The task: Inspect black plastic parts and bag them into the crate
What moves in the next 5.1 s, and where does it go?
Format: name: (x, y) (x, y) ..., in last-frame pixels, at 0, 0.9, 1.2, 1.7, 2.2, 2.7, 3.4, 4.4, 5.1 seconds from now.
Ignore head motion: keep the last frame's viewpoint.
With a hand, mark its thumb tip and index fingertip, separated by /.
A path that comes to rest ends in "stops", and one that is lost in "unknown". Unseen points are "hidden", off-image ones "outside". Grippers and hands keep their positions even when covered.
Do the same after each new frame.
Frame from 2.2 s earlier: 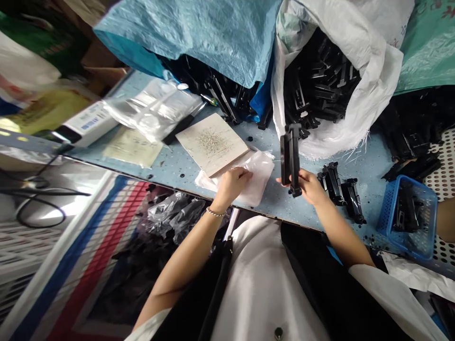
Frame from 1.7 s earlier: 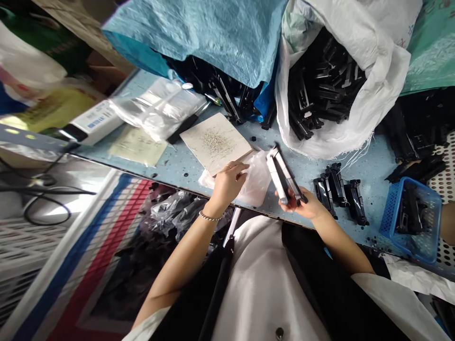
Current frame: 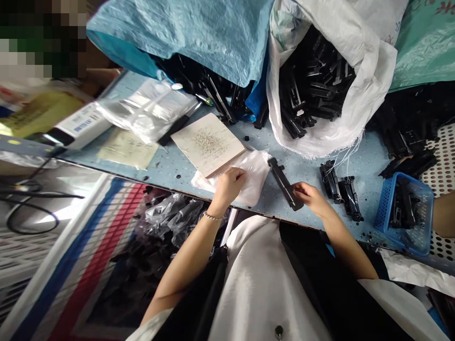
black plastic part: (285, 184) (267, 190) (265, 185) (257, 186) hidden hidden hidden hidden hidden
black plastic part: (331, 181) (331, 181) (331, 181) (331, 181) (330, 173) (296, 188) (264, 188) hidden hidden
black plastic part: (350, 197) (350, 197) (350, 197) (350, 197) (350, 197) (350, 197) (350, 197) (333, 190) (300, 191)
left hand: (245, 175)/(245, 181) (233, 172)/(239, 172) (235, 175)/(243, 166) (267, 213)/(276, 194) (172, 237)/(161, 242) (249, 179)/(250, 185) (236, 178)/(245, 167) unknown
right hand: (289, 193)/(289, 193) (270, 198)/(268, 200) (267, 197)/(260, 199) (261, 196)/(262, 195) (322, 178)/(324, 170) (301, 195)/(304, 190) (269, 195)/(265, 202) (328, 196)/(325, 190) (306, 196)/(305, 195)

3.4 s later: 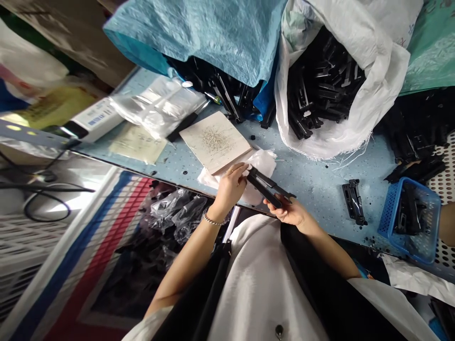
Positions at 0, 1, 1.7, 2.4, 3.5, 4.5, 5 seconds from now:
black plastic part: (354, 202) (336, 193) (303, 192) (269, 190) hidden hidden hidden
black plastic part: hidden hidden hidden hidden (307, 122) (297, 193) (307, 185)
right hand: (273, 195)/(268, 201) (332, 198)/(329, 193) (309, 198)/(308, 197) (273, 197)/(268, 203) (302, 127)/(305, 130) (307, 184)/(315, 183) (325, 170)/(318, 187)

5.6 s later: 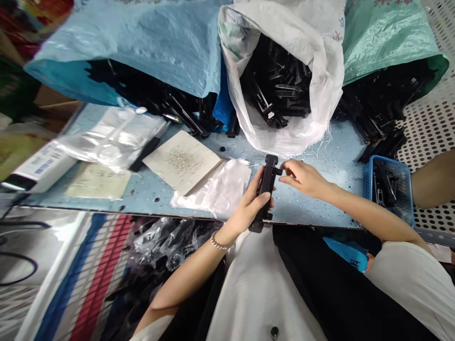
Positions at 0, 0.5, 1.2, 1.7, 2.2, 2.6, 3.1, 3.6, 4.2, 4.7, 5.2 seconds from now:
black plastic part: (265, 191) (262, 184) (300, 183) (309, 182) stops
black plastic part: hidden hidden (276, 113) (277, 151) (274, 175) (273, 178) (264, 170) (291, 186) stops
black plastic part: hidden hidden hidden hidden (275, 115) (275, 115) (275, 115) (273, 116) (269, 174) (257, 169) (281, 190)
black plastic part: hidden hidden hidden (259, 117) (259, 117) (259, 117) (259, 117) (259, 117) (259, 117) (259, 117) (262, 126)
left hand: (267, 193)/(263, 167) (264, 179)/(265, 167) (292, 184)/(295, 171) (282, 156)/(278, 146) (280, 173)/(270, 155) (279, 173)/(279, 161) (268, 165)/(270, 160) (276, 168)/(272, 155) (273, 163)/(276, 172) (261, 166)/(253, 159) (268, 173)/(266, 164)
right hand: (276, 174)/(282, 179) (272, 202)/(274, 198) (284, 120)/(284, 121) (292, 174)/(289, 166) (285, 156)/(286, 170) (289, 159)/(289, 168) (270, 183)/(277, 186) (279, 134)/(282, 122) (278, 152)/(281, 159) (264, 185)/(270, 191) (261, 122)/(263, 126)

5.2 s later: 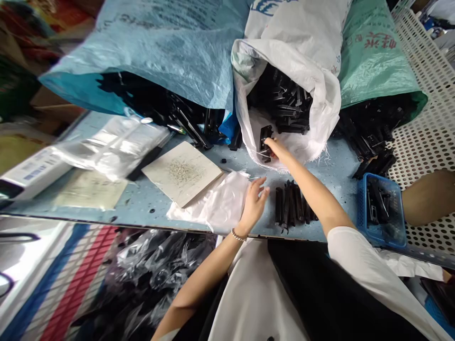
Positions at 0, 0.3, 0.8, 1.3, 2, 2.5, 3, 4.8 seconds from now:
black plastic part: (265, 144) (261, 179) (262, 189) (257, 193) (274, 207) (276, 192) stops
black plastic part: hidden hidden hidden hidden (291, 129) (259, 176) (261, 193) (271, 209)
left hand: (268, 187)/(266, 179) (260, 169)/(268, 170) (259, 175)/(269, 183) (256, 187)/(252, 177) (272, 197)/(269, 185) (265, 173)/(266, 172) (267, 180)/(266, 185) unknown
right hand: (263, 138)/(265, 141) (272, 182)/(271, 181) (271, 181)/(273, 189) (260, 199)/(267, 205) (295, 138)/(300, 127) (276, 176)/(277, 182) (269, 196)/(270, 201) (280, 223)/(280, 217)

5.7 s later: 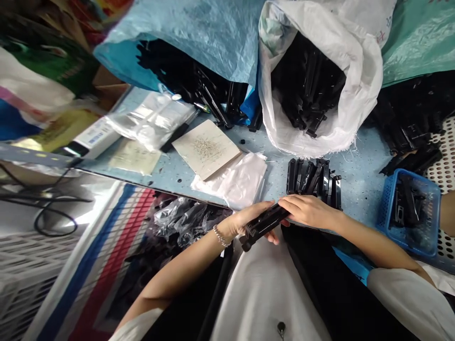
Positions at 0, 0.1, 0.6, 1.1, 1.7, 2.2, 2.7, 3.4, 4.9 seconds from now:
black plastic part: (294, 176) (294, 176) (294, 176) (294, 176) (294, 176) (294, 176) (292, 181) (264, 152) (269, 183)
black plastic part: (264, 225) (271, 213) (280, 183) (276, 164) (271, 199) (270, 190) hidden hidden hidden
small clear plastic bag: (243, 180) (243, 180) (245, 181) (243, 180) (253, 180) (266, 183) hidden hidden hidden
left hand: (276, 201)/(282, 225) (267, 197)/(271, 211) (254, 191)/(249, 191) (240, 187)/(241, 188) (250, 185)/(256, 178) (270, 222)/(283, 205) (162, 241)/(147, 251) (239, 176)/(240, 179) (232, 180)/(242, 169)
right hand: (288, 212)/(278, 204) (291, 209)/(283, 200) (281, 205)/(271, 198) (279, 185)/(282, 185) (289, 211)/(272, 217) (271, 210)/(267, 203) (298, 167)/(286, 167) (265, 170)/(269, 173) (270, 194)/(270, 198)

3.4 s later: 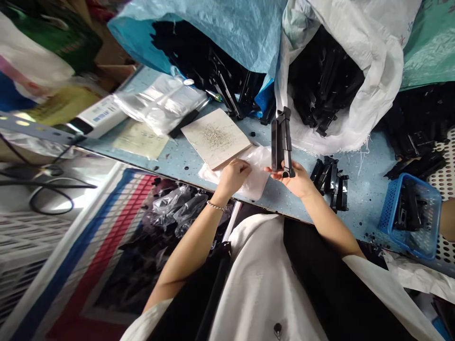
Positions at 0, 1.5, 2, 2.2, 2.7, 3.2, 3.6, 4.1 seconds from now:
black plastic part: (318, 174) (318, 174) (318, 174) (318, 174) (318, 174) (314, 177) (307, 180) (281, 171)
black plastic part: (282, 144) (281, 176) (259, 185) (251, 184) (253, 183) hidden hidden hidden
left hand: (248, 168)/(249, 172) (242, 171)/(252, 161) (269, 207)/(279, 189) (262, 204)/(265, 191) (256, 211)/(257, 202) (151, 228)/(136, 234) (283, 186)/(279, 189) (279, 178)/(277, 182)
right hand: (280, 163)/(282, 166) (280, 188)/(279, 191) (261, 190)/(262, 194) (264, 188)/(260, 186) (271, 199)/(261, 197) (330, 167)/(312, 159) (320, 167)/(311, 170) (290, 181)/(287, 180)

